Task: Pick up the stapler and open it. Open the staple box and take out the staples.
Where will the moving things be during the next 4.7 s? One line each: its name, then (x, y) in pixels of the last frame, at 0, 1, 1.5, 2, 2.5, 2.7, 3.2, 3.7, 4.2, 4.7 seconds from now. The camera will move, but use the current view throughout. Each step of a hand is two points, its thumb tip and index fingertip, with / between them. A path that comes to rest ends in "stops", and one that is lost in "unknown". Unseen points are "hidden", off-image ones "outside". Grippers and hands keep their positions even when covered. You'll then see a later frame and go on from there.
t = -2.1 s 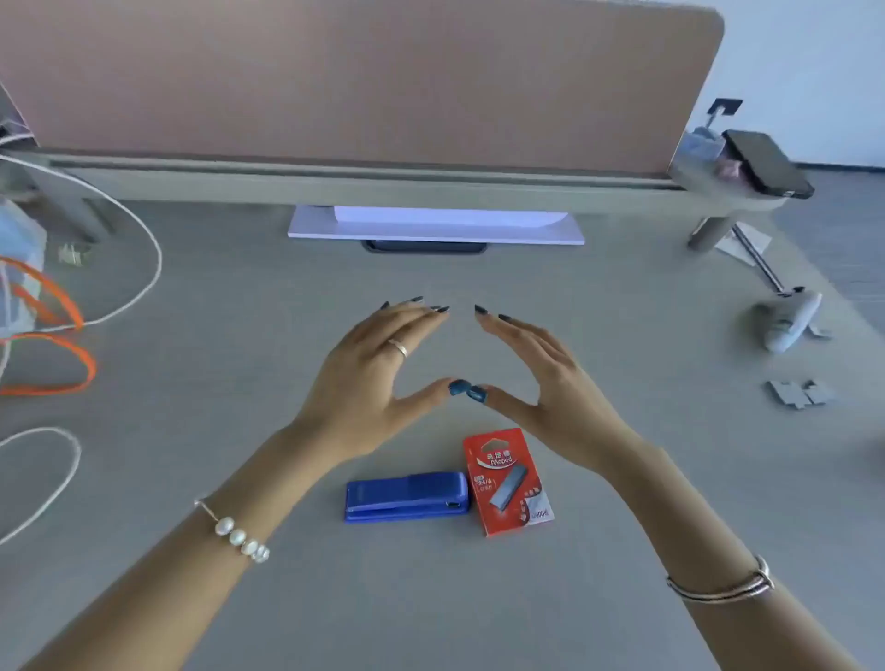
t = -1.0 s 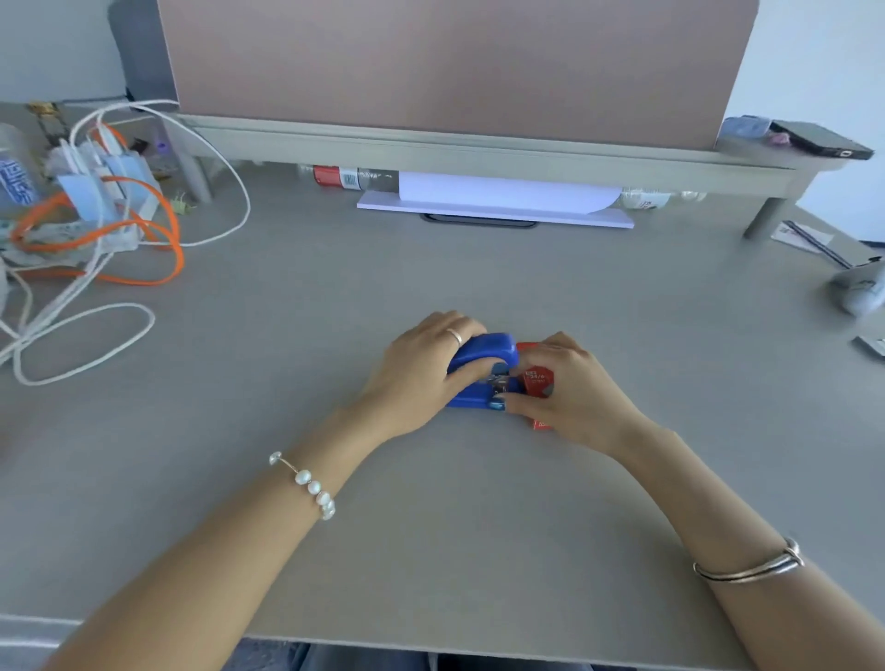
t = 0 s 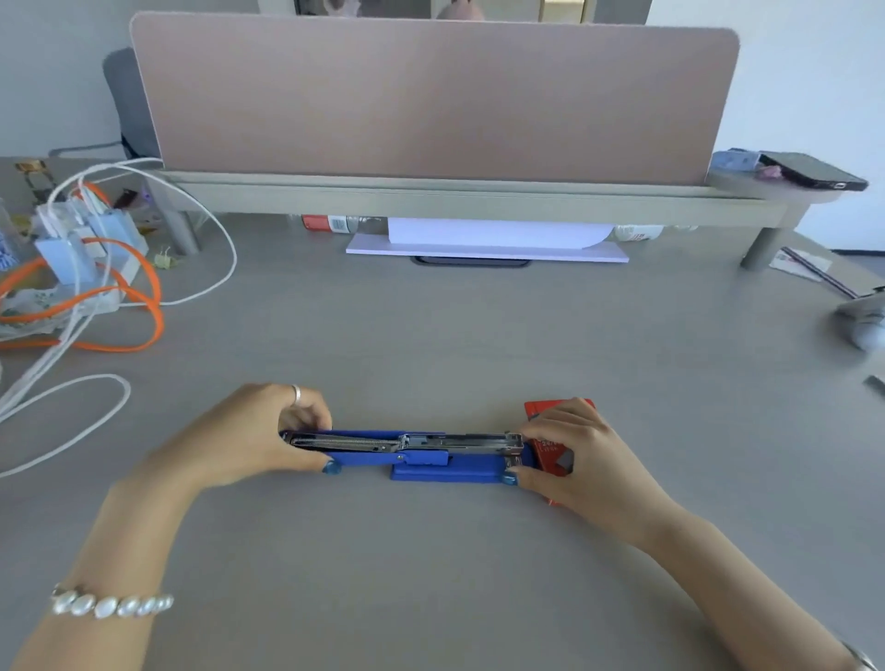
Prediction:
red staple box: (559, 445) (561, 428) (547, 430) (554, 434) (542, 433) (540, 432) (545, 440) (544, 431) (554, 437) (556, 430)
silver strip of staples: hidden hidden hidden hidden hidden hidden hidden hidden (527, 451) (489, 376)
left hand: (335, 468)/(326, 438) (532, 430)/(528, 410) (521, 407)/(518, 376) (541, 450)/(551, 419) (534, 461)/(514, 466) (526, 457)/(505, 458) (518, 456)/(519, 450) (526, 455)/(515, 446) (528, 443)/(518, 450) (479, 378)/(480, 380)
right hand: (510, 471)/(510, 443) (555, 451)/(542, 424) (542, 452)/(525, 424) (543, 457)/(526, 429) (544, 454)/(527, 423) (543, 457)/(535, 437) (543, 461)/(524, 424) (550, 455)/(537, 426) (549, 452)/(529, 421) (544, 447)/(533, 414)

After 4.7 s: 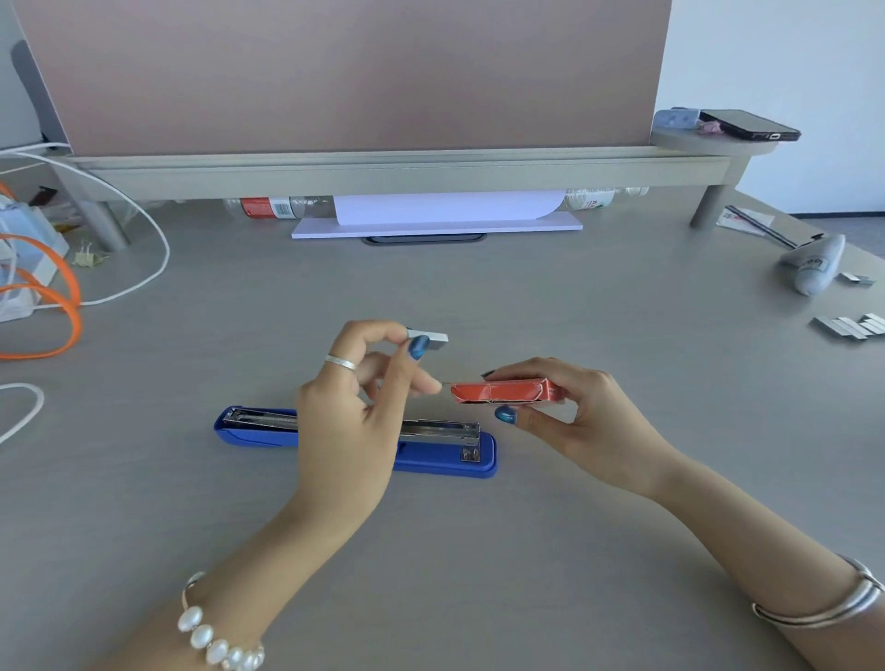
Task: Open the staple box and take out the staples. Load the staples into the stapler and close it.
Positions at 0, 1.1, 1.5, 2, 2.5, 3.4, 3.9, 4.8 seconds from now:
blue stapler: (401, 445) (401, 445) (401, 445) (401, 445) (401, 445) (401, 445) (366, 448) (384, 452)
red staple box: (507, 393) (502, 399) (504, 391) (560, 377) (569, 383) stops
silver strip of staples: (427, 338) (475, 371) (458, 355) (415, 341) (449, 376) (441, 431) hidden hidden
left hand: (416, 341)/(417, 343) (493, 384)/(467, 375) (470, 363)/(451, 363) (401, 341)/(411, 344) (443, 376)/(447, 384) (413, 421)/(422, 377) (318, 456)/(347, 397) (352, 393)/(473, 318)
right hand: (499, 413)/(485, 380) (495, 422)/(482, 392) (499, 413)/(484, 380) (544, 408)/(545, 366) (480, 405)/(467, 356) (476, 425)/(462, 428) (478, 435)/(466, 443) (473, 469)/(450, 406)

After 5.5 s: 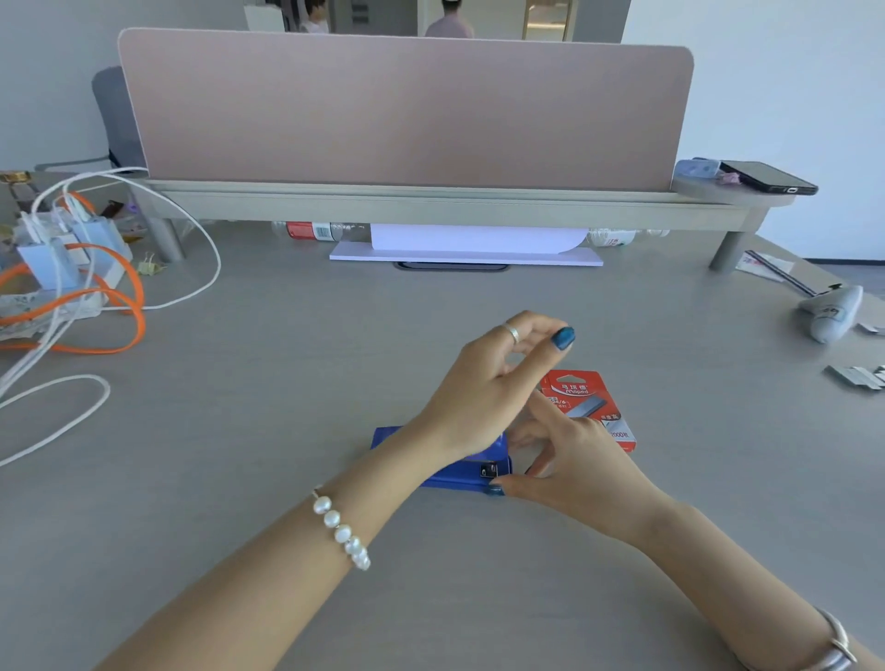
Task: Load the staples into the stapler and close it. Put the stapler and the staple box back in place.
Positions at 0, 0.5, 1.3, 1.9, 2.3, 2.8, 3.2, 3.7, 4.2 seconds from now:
blue stapler: (449, 462) (446, 457) (448, 459) (450, 449) (445, 404) (441, 278) (444, 259) (447, 263) (469, 233)
red staple box: (585, 408) (585, 408) (585, 408) (560, 423) (536, 403) (518, 280) (504, 257) (498, 264) (506, 225)
left hand: (566, 337)/(575, 343) (469, 429)/(473, 414) (461, 448)/(471, 427) (455, 448)/(468, 427) (454, 406)/(462, 385) (449, 284)/(453, 268) (449, 265)/(449, 256) (450, 268)/(450, 261) (495, 196)/(481, 161)
right hand: (491, 483)/(493, 420) (492, 446)/(489, 427) (506, 455)/(489, 421) (558, 469)/(539, 414) (531, 455)/(518, 402) (512, 317)/(512, 282) (499, 286)/(498, 258) (486, 293)/(489, 269) (532, 191)/(540, 150)

